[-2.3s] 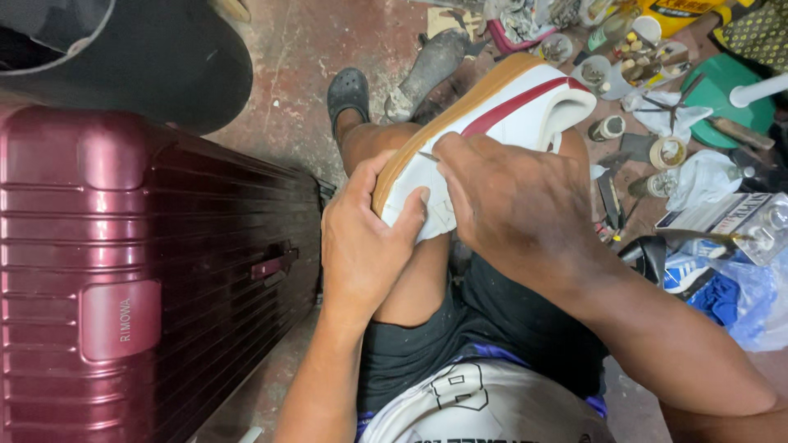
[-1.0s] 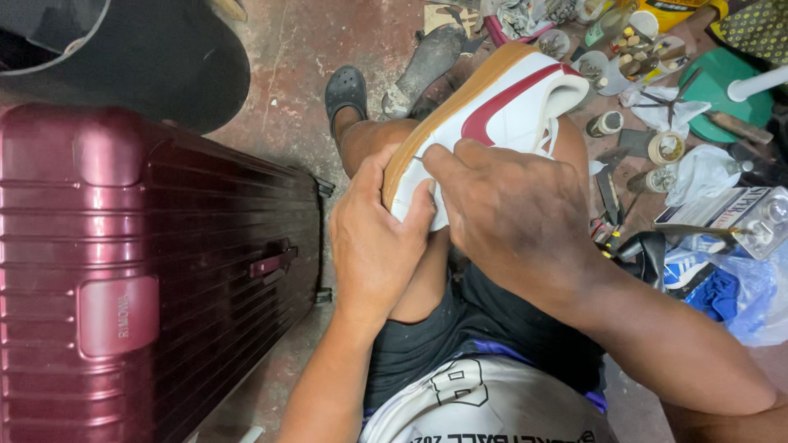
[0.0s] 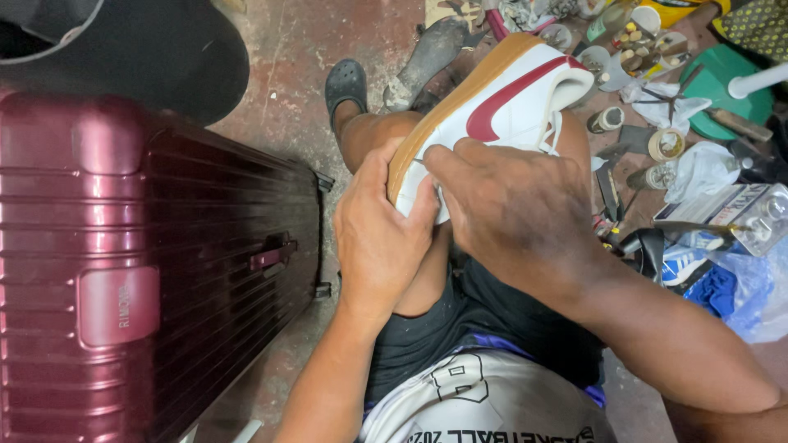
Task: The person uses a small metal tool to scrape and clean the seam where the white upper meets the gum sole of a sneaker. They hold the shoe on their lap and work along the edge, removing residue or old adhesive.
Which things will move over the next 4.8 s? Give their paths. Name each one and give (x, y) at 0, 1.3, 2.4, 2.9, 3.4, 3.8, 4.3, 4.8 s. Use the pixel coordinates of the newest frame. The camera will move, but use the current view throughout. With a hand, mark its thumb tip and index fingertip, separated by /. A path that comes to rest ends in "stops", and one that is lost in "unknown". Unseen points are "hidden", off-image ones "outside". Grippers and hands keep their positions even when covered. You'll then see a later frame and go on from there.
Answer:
small metal scraping tool: (420, 161) (402, 176) (400, 175) (402, 183) stops
right hand: (438, 189)/(432, 167) (429, 190)/(427, 182) (434, 206)/(426, 192) (429, 198)/(413, 181) (436, 209)/(413, 186) (435, 204)/(417, 179) (431, 206)/(406, 183) (433, 217)/(415, 194)

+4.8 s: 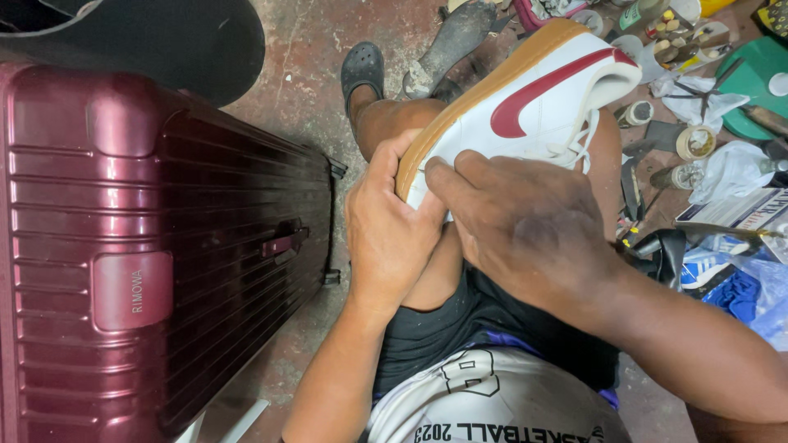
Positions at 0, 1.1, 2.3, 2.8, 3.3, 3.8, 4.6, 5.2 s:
white sneaker with red swoosh and gum sole: (516, 110) (515, 110) (527, 75) (525, 77) (526, 83) (517, 94) stops
small metal scraping tool: (422, 170) (418, 173) hidden (476, 155) stops
left hand: (446, 170)/(425, 134) (447, 174)/(426, 135) (449, 173)/(426, 125) (449, 178)/(425, 123) (445, 171)/(432, 126) (367, 139)/(373, 138) (355, 147)/(359, 167) (388, 167)/(375, 125)
right hand: (458, 208)/(441, 184) (457, 198)/(442, 178) (427, 179)/(456, 172) (453, 167)/(473, 153) (461, 159)/(452, 138) (457, 162)/(458, 148) (462, 161)/(458, 147) (465, 162)/(459, 145)

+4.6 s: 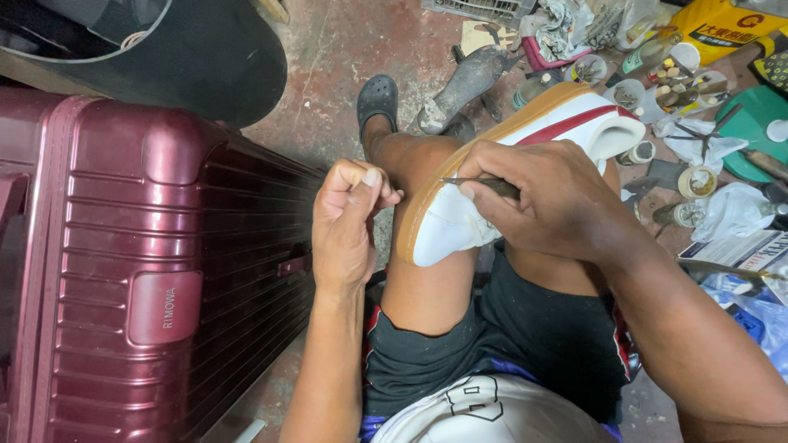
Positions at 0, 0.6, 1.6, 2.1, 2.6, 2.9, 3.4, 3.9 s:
white sneaker with red swoosh and gum sole: (520, 135) (521, 135) (527, 148) stops
small metal scraping tool: (485, 185) (486, 184) (444, 196) (454, 193) (437, 204) (439, 204) (441, 199) (444, 200)
left hand: (370, 176)/(373, 194) (401, 197)/(390, 157) (442, 210)/(431, 173) (445, 211)/(434, 177) (454, 210)/(435, 173) (456, 210)/(438, 173) (454, 210)/(438, 171) (449, 210)/(438, 172)
right hand: (471, 194)/(467, 180) (474, 195)/(468, 179) (467, 206)/(475, 207) (473, 201)/(484, 205) (467, 238)/(465, 220) (461, 231)/(451, 208) (468, 235)/(454, 203) (469, 212)/(464, 196)

